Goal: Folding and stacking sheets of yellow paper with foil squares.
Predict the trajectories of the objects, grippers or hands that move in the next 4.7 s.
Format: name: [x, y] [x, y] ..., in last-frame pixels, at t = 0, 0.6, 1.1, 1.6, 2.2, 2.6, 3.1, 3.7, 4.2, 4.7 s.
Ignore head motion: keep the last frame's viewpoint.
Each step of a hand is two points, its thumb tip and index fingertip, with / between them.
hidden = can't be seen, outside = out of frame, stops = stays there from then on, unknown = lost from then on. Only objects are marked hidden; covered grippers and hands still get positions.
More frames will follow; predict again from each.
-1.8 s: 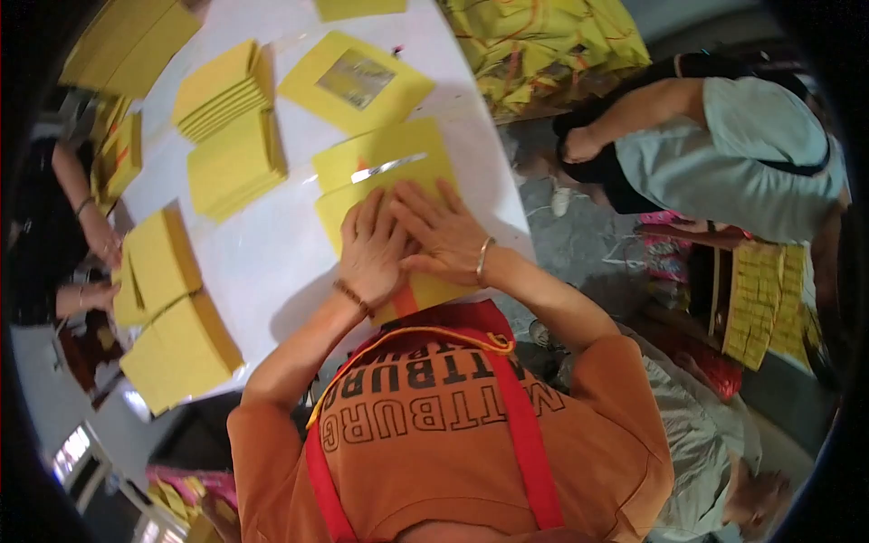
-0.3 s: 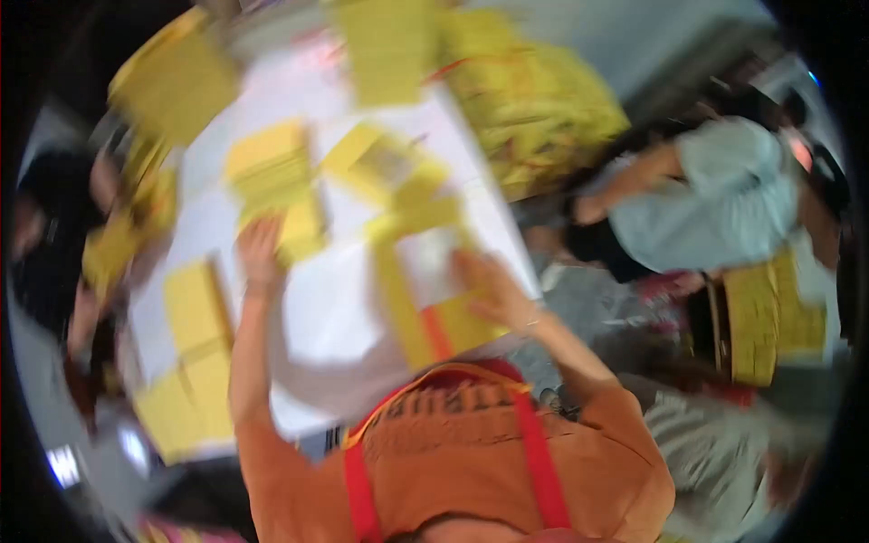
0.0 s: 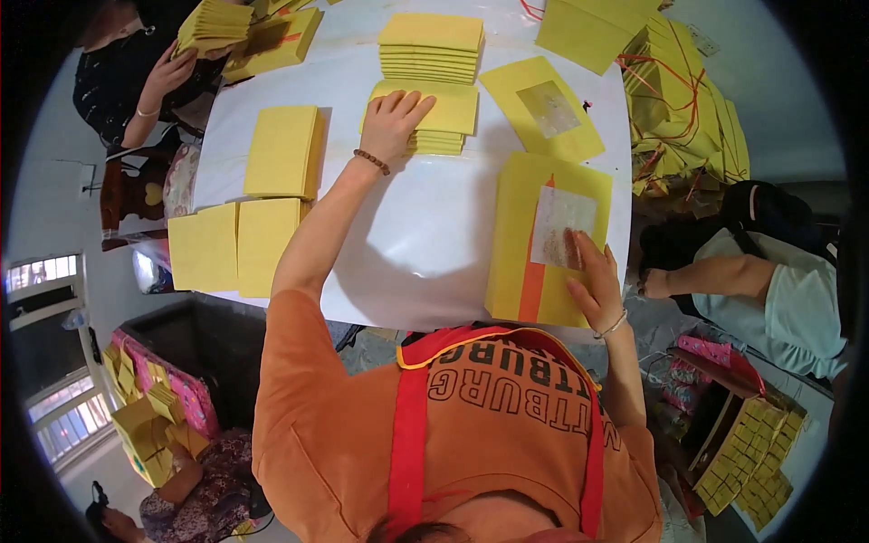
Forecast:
left hand: [413, 117]/[430, 98] [432, 149]/[445, 123] [433, 142]/[441, 113] [518, 300]/[537, 274] [520, 288]/[517, 286] [521, 279]/[519, 282] [524, 273]/[524, 276] [496, 267]/[527, 255] [501, 250]/[500, 241] [509, 225]/[498, 233]
right hand: [572, 283]/[579, 236] [571, 286]/[572, 253] [573, 280]/[576, 247] [570, 270]/[572, 252] [610, 258]/[576, 261] [617, 262]/[576, 244] [619, 286]/[584, 227] [578, 275]/[576, 262] [582, 271]/[582, 262] [584, 247]/[588, 232]

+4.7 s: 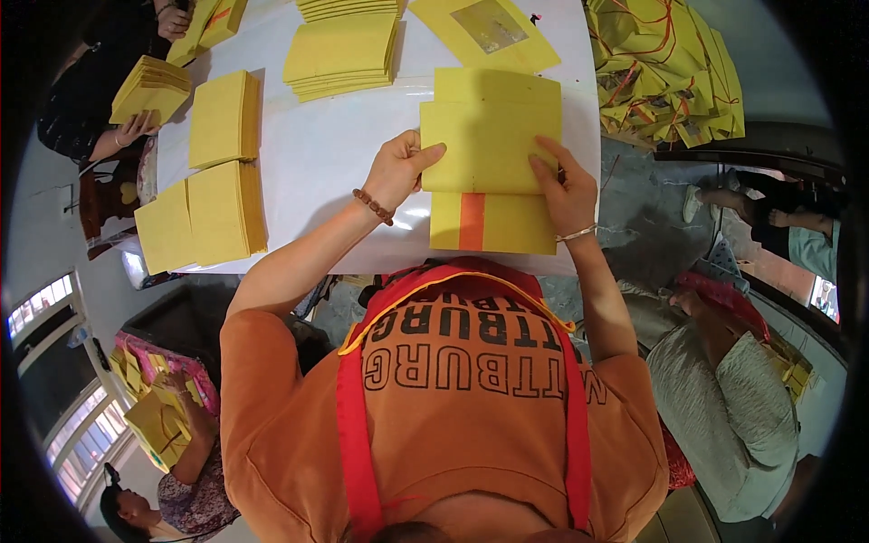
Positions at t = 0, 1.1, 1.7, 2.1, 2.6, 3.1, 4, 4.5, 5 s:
yellow foil paper bundle: [489, 147] [491, 152] [494, 151] [489, 144] [498, 131] [352, 50] [353, 57] [353, 50] [339, 45]
left hand: [443, 147]/[433, 158] [497, 183]/[519, 149] [478, 158]/[480, 111] [476, 193]/[493, 141] [474, 156]/[496, 129] [339, 69]/[358, 45] [362, 90]/[358, 56] [354, 86]/[356, 48] [377, 97]/[390, 58]
right hand: [536, 162]/[541, 146] [533, 162]/[543, 135] [476, 187]/[483, 134] [481, 179]/[485, 126] [594, 133]/[615, 91] [546, 191]/[553, 147] [536, 197]/[533, 163] [529, 195]/[527, 164] [525, 189]/[519, 168]

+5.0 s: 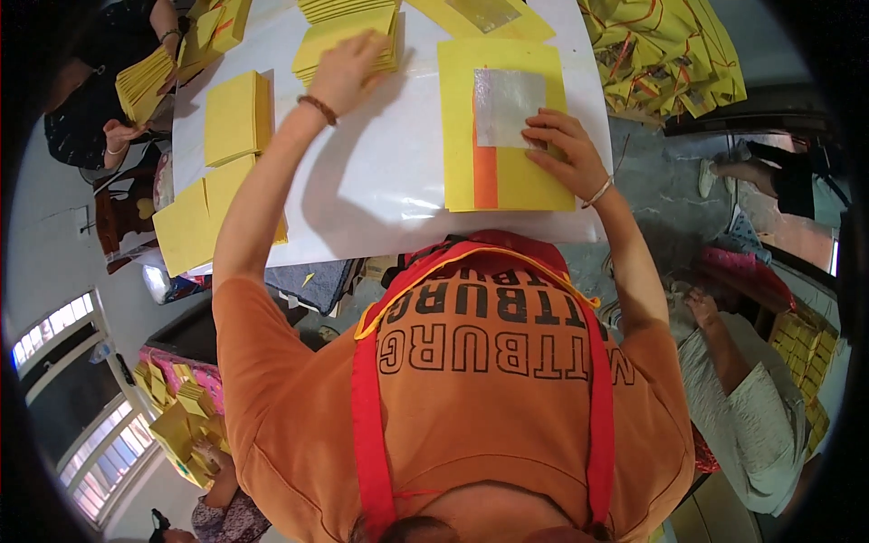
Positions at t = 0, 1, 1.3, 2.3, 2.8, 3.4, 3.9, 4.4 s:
yellow foil paper bundle: [506, 122] [504, 121] [503, 120] [508, 122] [508, 154] [500, 127] stops
left hand: [382, 81]/[391, 44] [473, 178]/[470, 175] [463, 170]/[462, 178] [456, 157]/[471, 120] [456, 189]/[471, 161] [457, 143]/[457, 143] [447, 134]/[436, 129] [505, 158]/[518, 125]
right hand: [536, 154]/[527, 134] [567, 123]/[539, 134] [574, 122]/[537, 132] [538, 153]/[537, 116] [552, 185]/[541, 176] [541, 153]/[544, 121] stops

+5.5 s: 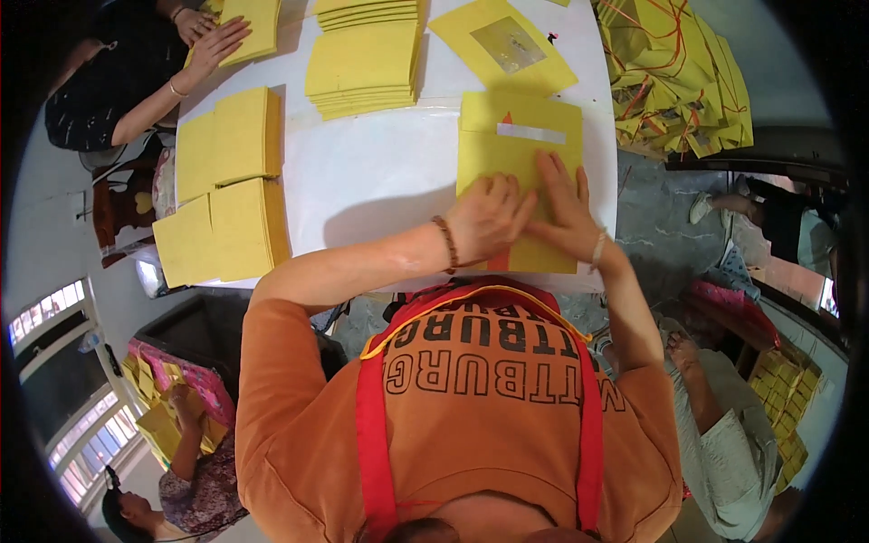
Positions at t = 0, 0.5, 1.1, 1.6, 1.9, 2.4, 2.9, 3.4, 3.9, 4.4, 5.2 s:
yellow foil paper bundle: [519, 179] [372, 43] [373, 53] [368, 63] stops
left hand: [508, 221]/[527, 188] [362, 67]/[380, 37] [361, 97]/[369, 65] [361, 112]/[377, 72] [350, 113]/[368, 74] [343, 109]/[367, 69] [360, 107]/[383, 67] [356, 104]/[377, 61] [355, 107]/[373, 63] [348, 103]/[367, 53] [480, 268]/[503, 233]
right hand: [529, 217]/[538, 160] [608, 205]/[620, 160] [557, 215]/[561, 178] [831, 302]/[831, 326] unknown

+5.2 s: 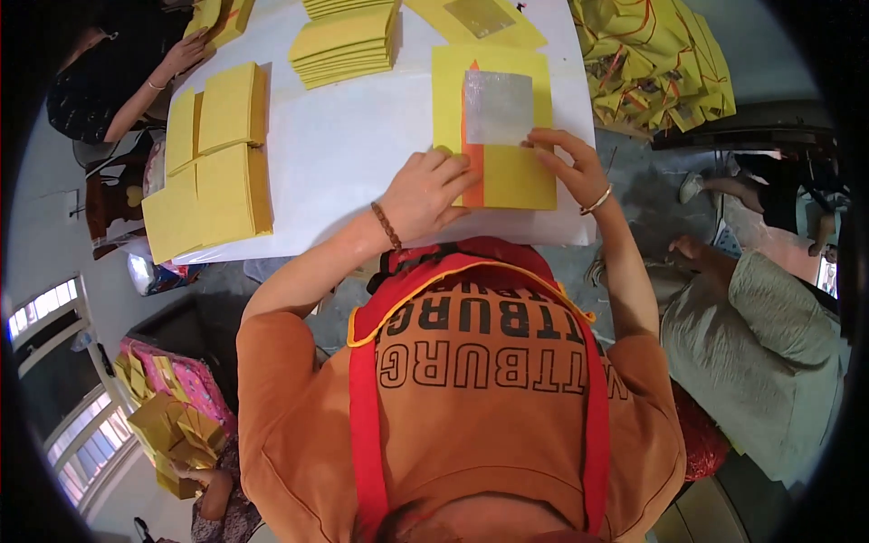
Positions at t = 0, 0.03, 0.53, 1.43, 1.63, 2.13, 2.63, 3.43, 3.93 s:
left hand: [460, 216]/[480, 176] [460, 215]/[480, 175] [464, 194]/[460, 184] [453, 175]/[451, 180] [453, 173]/[450, 180] [451, 173]/[450, 178] [453, 182]/[460, 165] [441, 172]/[452, 157] [447, 135]/[440, 132]
right hand: [536, 157]/[530, 140] [540, 163]/[531, 148] [546, 155]/[532, 151] [581, 150]/[532, 148] [558, 160]/[535, 150] [531, 189]/[527, 153] [538, 169]/[530, 146] [542, 183]/[538, 166] [535, 158]/[542, 133]

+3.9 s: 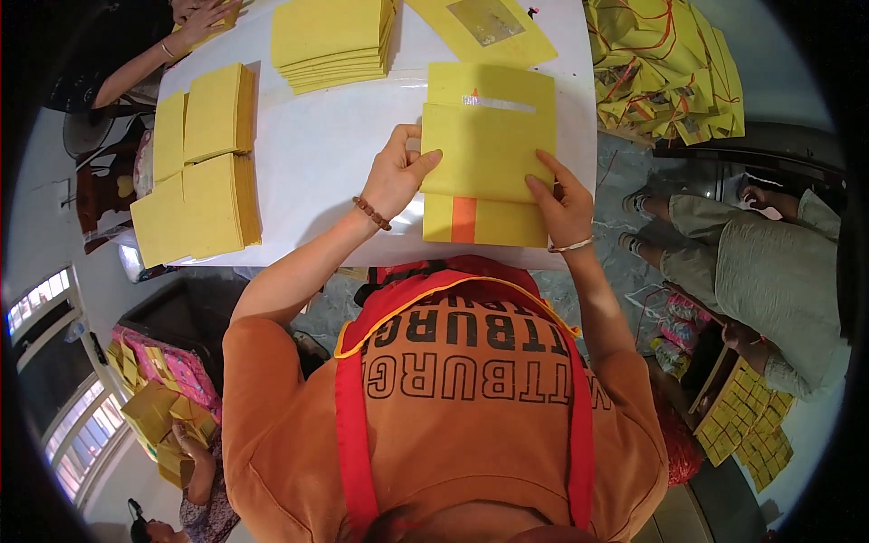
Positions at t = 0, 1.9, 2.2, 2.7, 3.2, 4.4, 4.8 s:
yellow foil paper bundle: [487, 153] [492, 156] [483, 158] [492, 150] [338, 6] [354, 34] [351, 34]
left hand: [439, 155]/[432, 148] [485, 170]/[486, 123] [471, 180]/[476, 125] [477, 190]/[499, 157] [313, 36]/[328, 3] [331, 41]/[299, 63] [330, 41]/[301, 49]
right hand: [530, 183]/[540, 155] [481, 194]/[491, 140] [472, 193]/[480, 138] [520, 175]/[522, 111] [587, 159]/[592, 130] [373, 36]/[393, 40] [364, 32]/[385, 36]

